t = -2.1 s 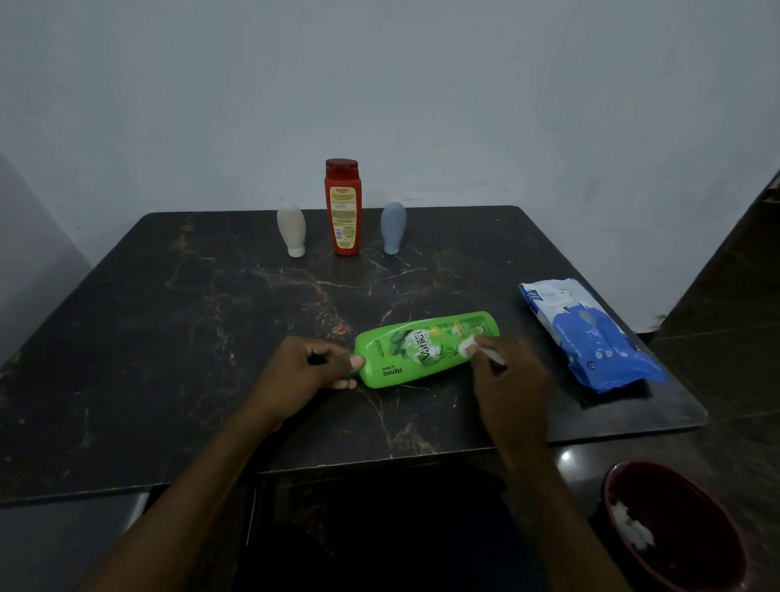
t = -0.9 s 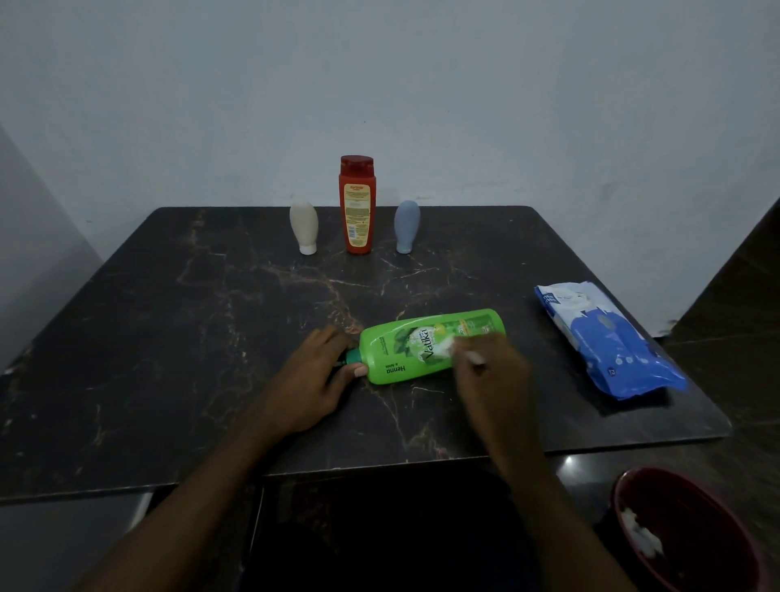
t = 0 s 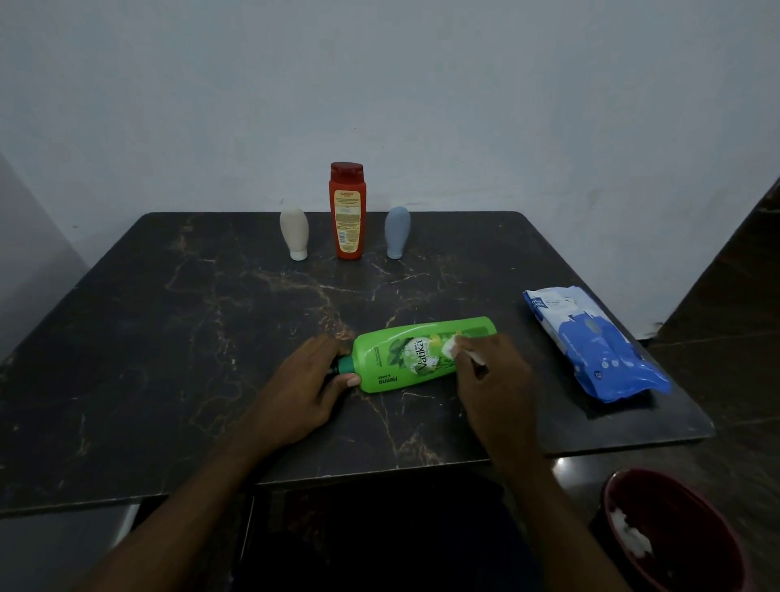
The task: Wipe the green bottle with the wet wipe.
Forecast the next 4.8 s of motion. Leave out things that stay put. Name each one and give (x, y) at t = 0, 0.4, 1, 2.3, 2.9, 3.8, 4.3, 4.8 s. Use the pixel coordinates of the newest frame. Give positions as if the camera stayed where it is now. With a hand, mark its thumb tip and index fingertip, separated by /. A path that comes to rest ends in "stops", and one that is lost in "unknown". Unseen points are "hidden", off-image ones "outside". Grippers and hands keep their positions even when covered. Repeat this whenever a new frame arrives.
green pump bottle: (419, 354) (420, 354) (421, 354) (421, 337) (425, 347) (437, 341) (436, 342) (430, 347)
white wet wipe: (452, 348) (477, 341) (482, 331) (397, 352) (358, 364) (368, 342) (374, 350) (362, 356)
right hand: (465, 351)/(463, 346) (487, 344)/(486, 347) (489, 334)/(489, 340) (406, 358)/(399, 345) (367, 368)/(360, 357) (383, 342)/(373, 340) (386, 353)/(378, 343) (373, 360)/(368, 348)

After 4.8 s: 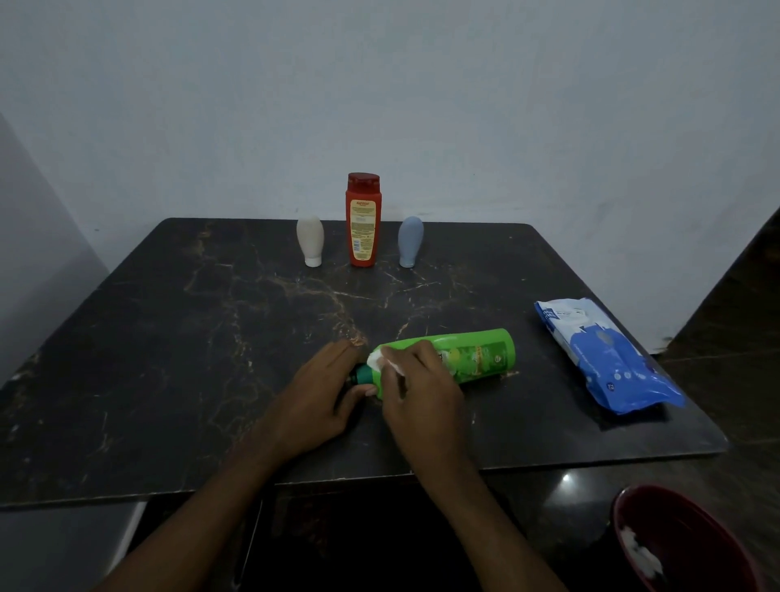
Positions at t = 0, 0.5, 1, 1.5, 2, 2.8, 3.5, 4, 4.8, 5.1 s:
green pump bottle: (444, 354) (459, 348) (437, 364) (425, 364) (435, 365) (434, 361) (435, 360) (436, 357) (438, 366) (443, 348)
white wet wipe: (378, 360) (398, 347) (495, 330) (436, 333) (492, 340) (503, 343) (504, 348) (382, 387) (461, 352) (405, 362)
right hand: (389, 365)/(384, 353) (408, 346)/(402, 337) (510, 330)/(499, 340) (450, 325)/(442, 327) (505, 344)/(496, 348) (513, 344)/(510, 356) (513, 350)/(510, 356) (390, 388)/(383, 383) (475, 354)/(466, 352) (414, 367)/(408, 357)

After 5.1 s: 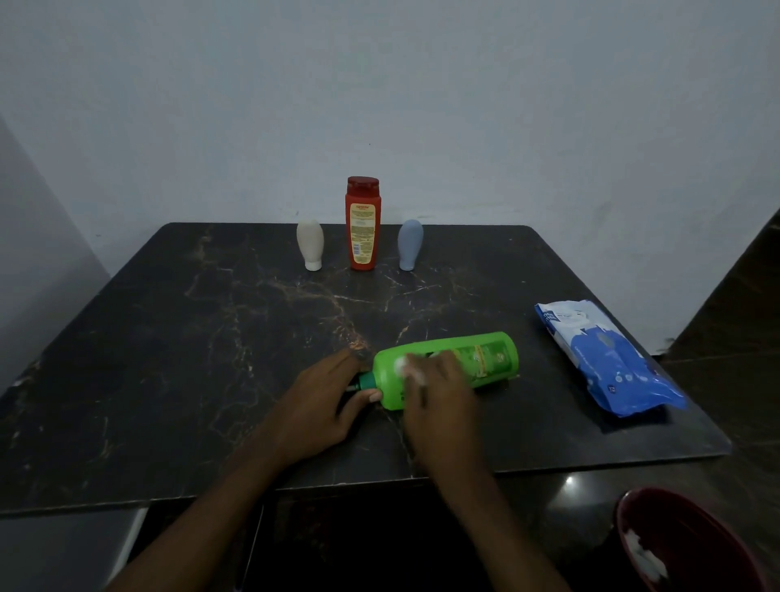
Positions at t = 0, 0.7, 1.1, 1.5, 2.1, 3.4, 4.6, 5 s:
green pump bottle: (444, 352) (448, 346) (457, 343) (431, 356) (436, 352) (434, 367) (434, 367) (433, 359)
white wet wipe: (405, 366) (391, 359) (397, 353) (468, 335) (418, 370) (440, 374) (450, 360) (406, 376)
right hand: (414, 371)/(408, 361) (401, 362)/(390, 346) (415, 356)/(401, 338) (485, 347)/(469, 327) (428, 370)/(422, 356) (445, 378)/(443, 377) (455, 364)/(454, 357) (410, 376)/(404, 365)

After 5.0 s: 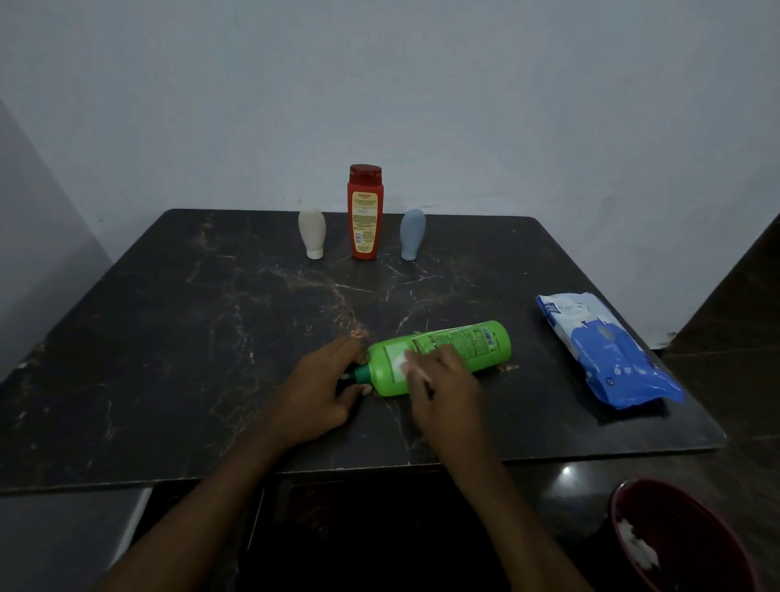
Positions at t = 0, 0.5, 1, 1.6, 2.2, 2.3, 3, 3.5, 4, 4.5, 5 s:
green pump bottle: (433, 349) (434, 354) (432, 359) (434, 361) (430, 354) (429, 353) (430, 352) (427, 346) (428, 332) (428, 331) (425, 345)
white wet wipe: (406, 365) (370, 368) (490, 334) (513, 339) (499, 340) (498, 341) (503, 345) (483, 326) (405, 341) (403, 342) (440, 327)
left hand: (367, 387)/(365, 363) (361, 386)/(361, 370) (368, 388)/(363, 367) (364, 388)/(366, 367) (363, 386)/(366, 364) (363, 385)/(366, 363) (371, 372)/(363, 346) (372, 370)/(366, 356) (372, 376)/(365, 360) (371, 378)/(369, 355) (373, 379)/(371, 356)
right hand: (409, 365)/(404, 354) (371, 368)/(370, 360) (496, 333)/(492, 350) (520, 342)/(518, 348) (509, 343)/(511, 339) (504, 344)/(509, 334) (507, 344)/(507, 333) (492, 321)/(488, 334) (415, 345)/(410, 343) (412, 347)/(406, 331) (450, 332)/(445, 321)

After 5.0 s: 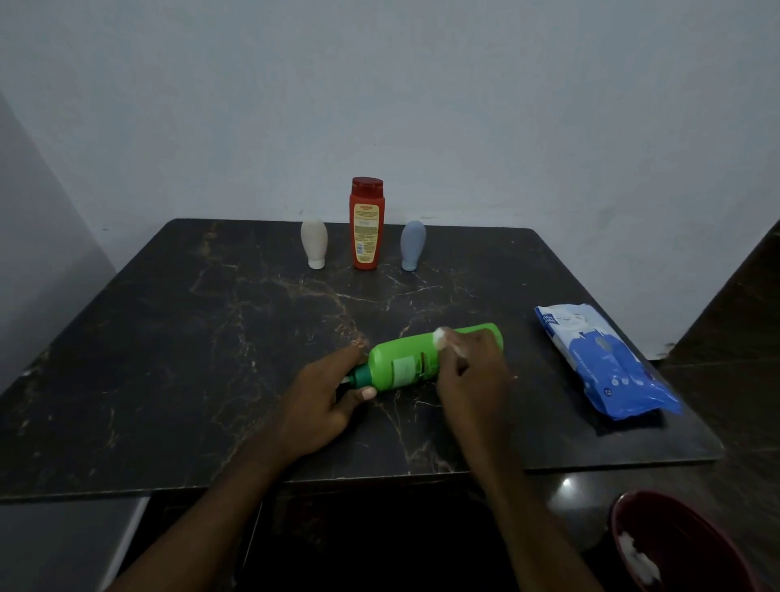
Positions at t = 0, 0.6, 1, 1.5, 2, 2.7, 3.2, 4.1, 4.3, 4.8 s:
white wet wipe: (440, 337) (451, 331) (380, 368) (379, 372) (470, 342) (494, 347) (432, 350) (409, 361) (468, 348) (459, 322)
left hand: (373, 389)/(371, 366) (375, 386)/(373, 365) (377, 387)/(376, 365) (360, 395)/(367, 374) (362, 396)/(375, 373) (358, 397)/(374, 373) (369, 391)/(370, 368) (372, 383)/(366, 365) (375, 383)/(366, 370) (370, 372)/(357, 360)
right hand: (450, 342)/(445, 332) (459, 333)/(453, 324) (387, 368)/(379, 356) (384, 387)/(376, 363) (484, 353)/(473, 341) (506, 353)/(497, 351) (438, 357)/(436, 334) (420, 368)/(412, 353) (471, 346)/(472, 344) (467, 326)/(459, 317)

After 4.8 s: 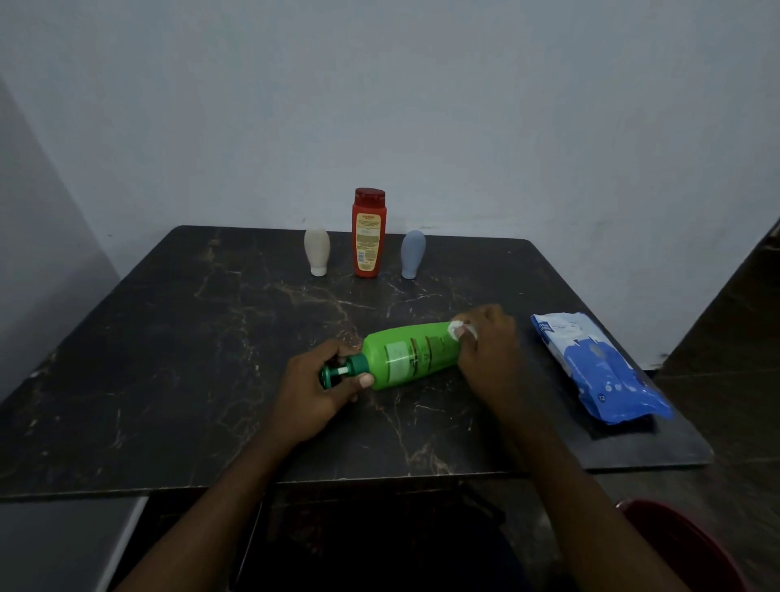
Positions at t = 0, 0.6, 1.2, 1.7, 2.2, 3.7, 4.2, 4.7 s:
green pump bottle: (417, 352) (365, 343) (393, 347) (405, 387) (383, 383) (371, 366) (366, 368) (360, 356)
white wet wipe: (458, 328) (423, 354) (460, 333) (463, 362) (454, 363) (454, 374) (449, 377) (497, 355)
left hand: (372, 375)/(360, 364) (349, 310)/(322, 298) (410, 368)/(402, 314) (412, 406)/(426, 357) (385, 395)/(402, 364) (371, 390)/(375, 352) (370, 392)/(373, 361) (375, 381)/(356, 316)
right hand: (466, 333)/(458, 324) (426, 358)/(424, 354) (461, 340)/(463, 317) (463, 361)/(464, 357) (452, 367)/(458, 350) (455, 377)/(442, 368) (449, 373)/(442, 365) (502, 354)/(492, 340)

